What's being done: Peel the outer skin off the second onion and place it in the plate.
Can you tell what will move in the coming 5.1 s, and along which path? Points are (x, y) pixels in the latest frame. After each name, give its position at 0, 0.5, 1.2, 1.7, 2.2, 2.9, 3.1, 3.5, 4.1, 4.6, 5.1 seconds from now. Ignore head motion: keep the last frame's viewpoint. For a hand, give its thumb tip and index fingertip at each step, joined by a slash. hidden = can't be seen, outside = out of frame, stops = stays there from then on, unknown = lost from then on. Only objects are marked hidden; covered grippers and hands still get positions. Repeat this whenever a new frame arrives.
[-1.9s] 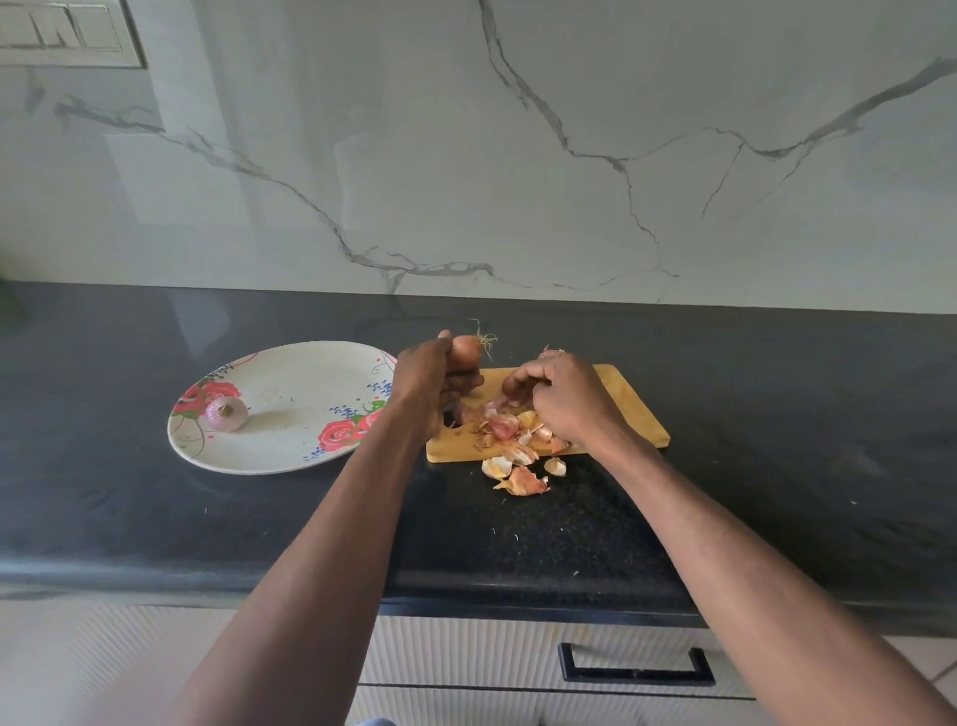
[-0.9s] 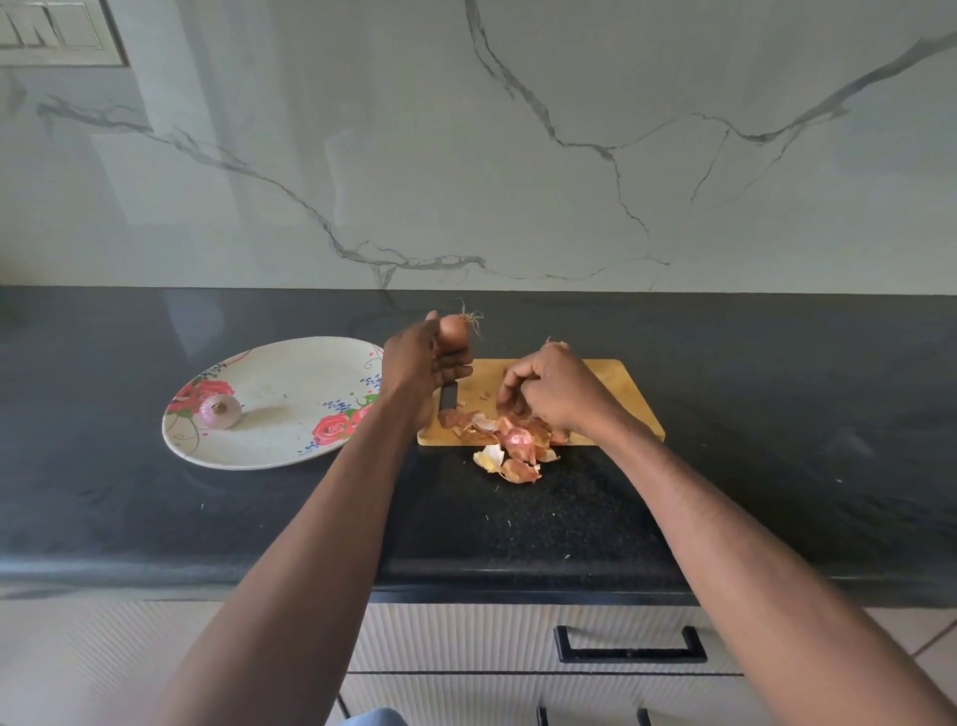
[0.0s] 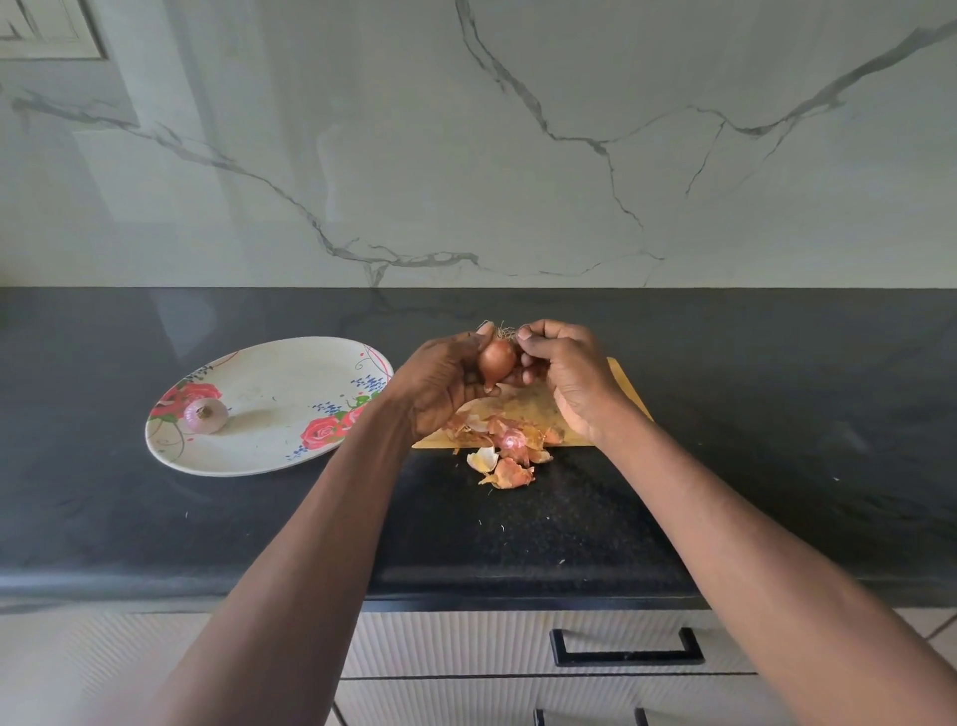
small red onion with pointed tip: (498, 359) (469, 323) (501, 340) (511, 347) (500, 342) (493, 343) (490, 347) (495, 341) (497, 347) (499, 342) (488, 337)
left hand: (492, 331)/(502, 344) (454, 302)/(470, 315) (505, 349)/(511, 333) (505, 342)/(515, 343) (487, 330)/(511, 331) (482, 319)/(510, 341) (479, 322)/(507, 344) (493, 321)/(510, 338) (493, 328)/(511, 345) (498, 314)/(518, 348) (476, 310)/(509, 336)
right hand: (519, 341)/(515, 345) (494, 342)/(504, 351) (521, 330)/(518, 323) (530, 322)/(523, 330) (529, 322)/(516, 333) (527, 328)/(518, 336) (523, 332)/(516, 340) (525, 332)/(522, 334) (514, 337)/(531, 324) (523, 336)/(529, 322) (526, 335)/(520, 335)

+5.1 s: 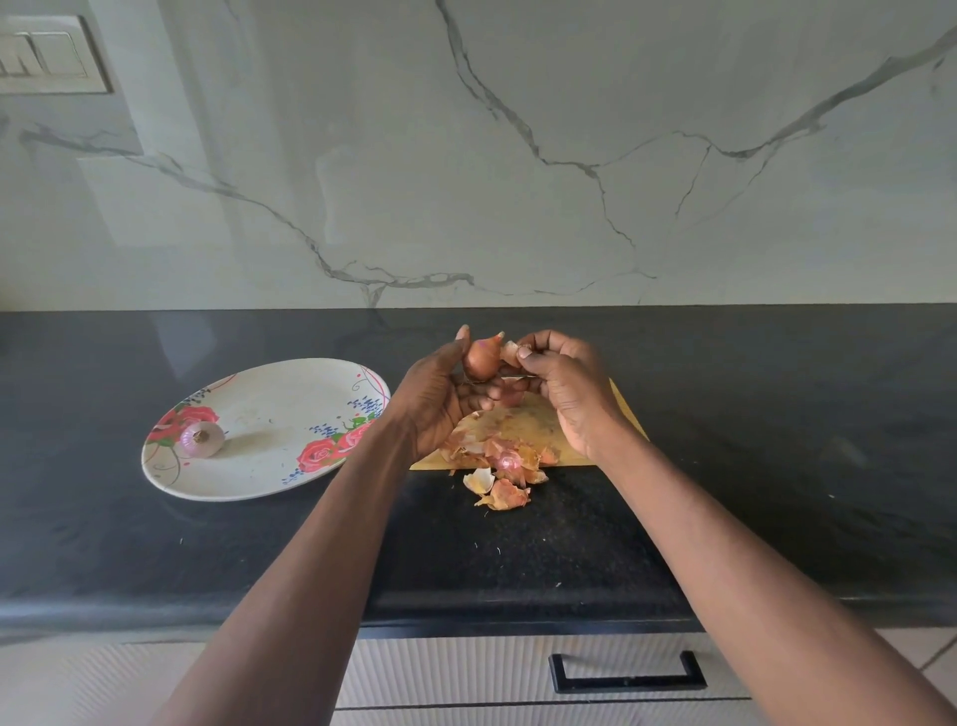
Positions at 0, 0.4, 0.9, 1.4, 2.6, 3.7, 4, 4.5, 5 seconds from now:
left hand: (471, 332)/(504, 356) (481, 345)/(498, 354) (456, 339)/(484, 361) (460, 344)/(480, 353) (475, 341)/(493, 349) (474, 363)/(485, 349) (475, 358)/(483, 348) (474, 362)/(482, 351) (471, 353)/(475, 344)
right hand: (520, 355)/(514, 356) (525, 352)/(523, 351) (532, 356)/(523, 358) (507, 357)/(501, 348) (498, 362)/(499, 349) (491, 375)/(494, 363) (494, 373)/(493, 360) (496, 376)/(493, 367) (502, 373)/(498, 349)

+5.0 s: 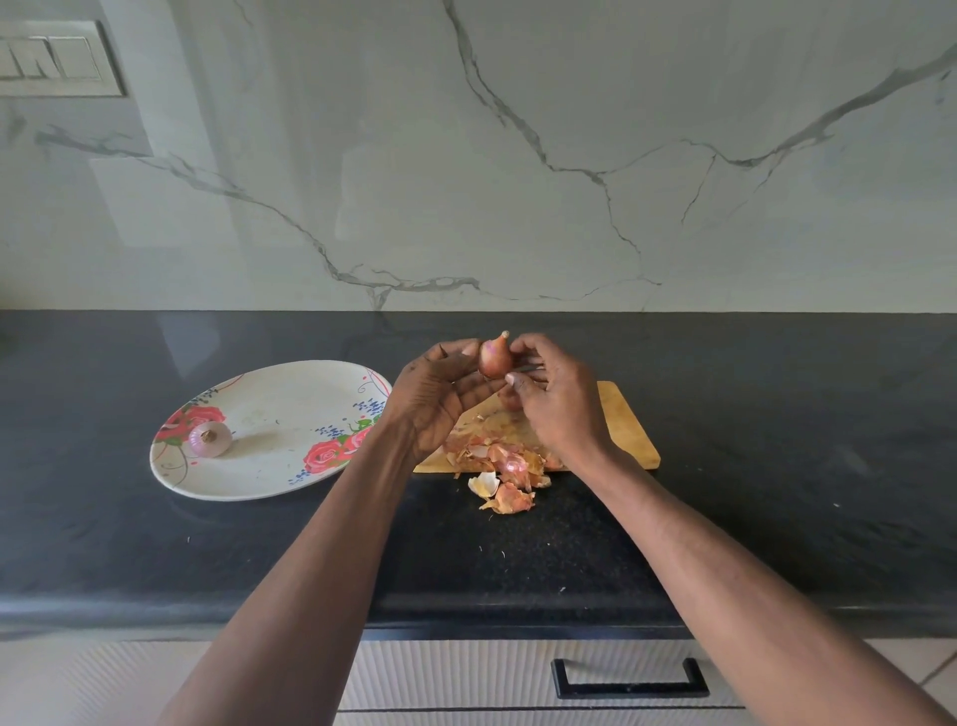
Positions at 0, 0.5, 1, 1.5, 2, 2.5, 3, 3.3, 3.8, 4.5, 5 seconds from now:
left hand: (478, 357)/(482, 348) (483, 356)/(484, 353) (499, 377)/(492, 352) (515, 390)/(510, 356) (509, 393)/(510, 361) (508, 395)/(507, 360) (507, 387)/(508, 354) (507, 378)/(506, 353) (492, 361)/(500, 353) (474, 358)/(490, 353) (460, 357)/(478, 350)
right hand: (508, 378)/(504, 353) (525, 363)/(515, 336) (515, 359)/(511, 363) (507, 367)/(507, 372) (512, 373)/(513, 377) (517, 373)/(515, 381) (521, 363)/(517, 366) (518, 364)/(515, 368) (531, 357)/(527, 364) (528, 361)/(524, 366) (529, 382)/(527, 378)

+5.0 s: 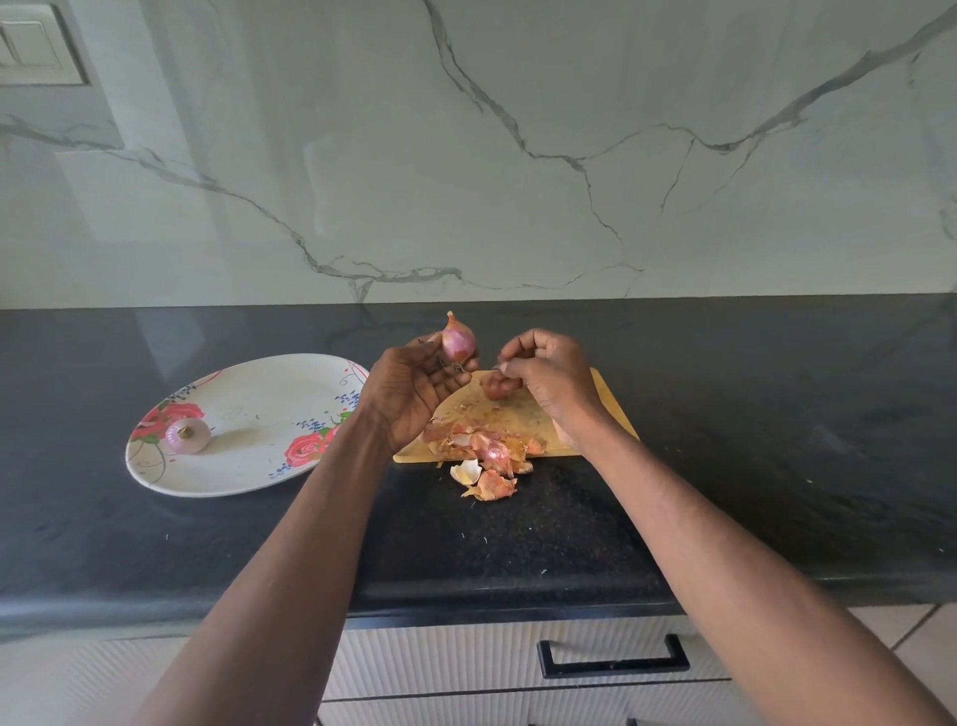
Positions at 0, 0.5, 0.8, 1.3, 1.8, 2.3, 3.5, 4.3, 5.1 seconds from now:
small red onion with pointed tip: (458, 341) (472, 351) (481, 358) (484, 362) (484, 364) (481, 360) (479, 357) (476, 356) (468, 353)
left hand: (440, 347)/(458, 339) (458, 356)/(470, 341) (471, 361)/(479, 344) (471, 367)/(483, 349) (473, 367)/(482, 351) (469, 364)/(480, 349) (486, 371)/(478, 348) (463, 357)/(481, 357) (454, 346)/(473, 348)
right hand: (510, 369)/(507, 366) (485, 356)/(485, 360) (485, 357)/(491, 368) (486, 363)/(492, 371) (486, 364)/(497, 374) (495, 354)/(495, 363) (497, 361)/(496, 365) (493, 360)/(489, 366) (500, 352)/(500, 352)

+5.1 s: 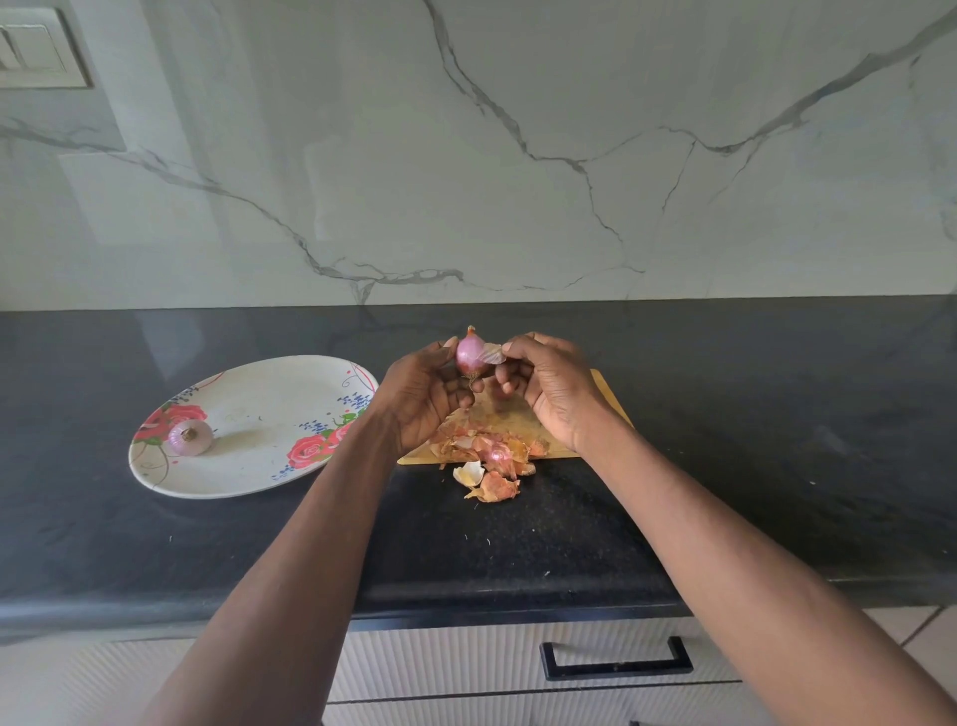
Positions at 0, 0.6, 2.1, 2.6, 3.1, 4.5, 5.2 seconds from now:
small red onion with pointed tip: (471, 355) (471, 351) (471, 351) (480, 360) (481, 363) (472, 370) (467, 376)
left hand: (457, 347)/(476, 350) (459, 348)/(472, 345) (464, 353)/(473, 343) (475, 365)/(486, 354) (477, 367)/(488, 355) (469, 354)/(477, 367) (468, 363)/(474, 373)
right hand: (503, 354)/(503, 353) (492, 360)/(498, 360) (496, 357)/(494, 348) (492, 362)/(489, 361) (492, 369)/(495, 366) (489, 366)/(483, 363) (482, 373)/(479, 366)

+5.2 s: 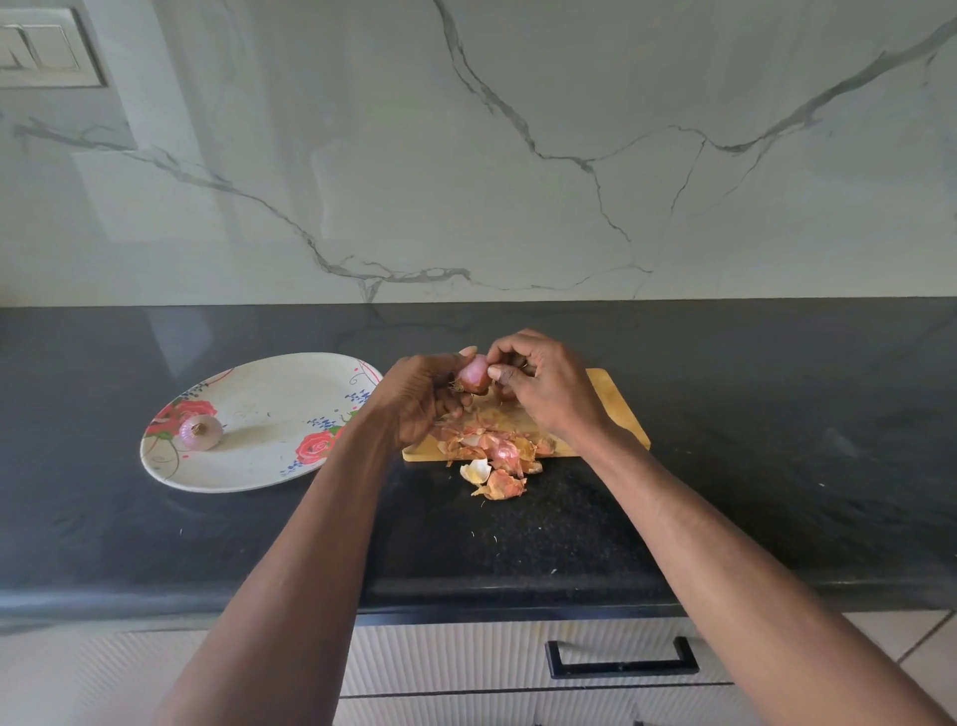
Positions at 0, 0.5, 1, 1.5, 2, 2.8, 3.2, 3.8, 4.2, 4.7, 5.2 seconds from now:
small red onion with pointed tip: (474, 374) (476, 374) (479, 356) (480, 357) (475, 354) (473, 356) (474, 365) (476, 368) (468, 358) (473, 361) (471, 367)
left hand: (476, 361)/(481, 371) (477, 358)/(483, 372) (468, 360)/(482, 350) (478, 352)/(481, 351) (467, 356)/(482, 349) (462, 353)/(480, 349) (469, 351)/(481, 355) (472, 355)/(485, 357) (461, 351)/(469, 351) (467, 350)/(476, 350) (469, 354)/(477, 357)
right hand: (489, 371)/(487, 365) (498, 372)/(496, 373) (495, 342)/(502, 355) (504, 352)/(501, 358) (512, 351)/(510, 355) (488, 362)/(484, 336) (483, 373)/(485, 361) (496, 361)/(491, 362) (504, 362)/(498, 359) (483, 379)/(477, 349) (480, 385)/(480, 375)

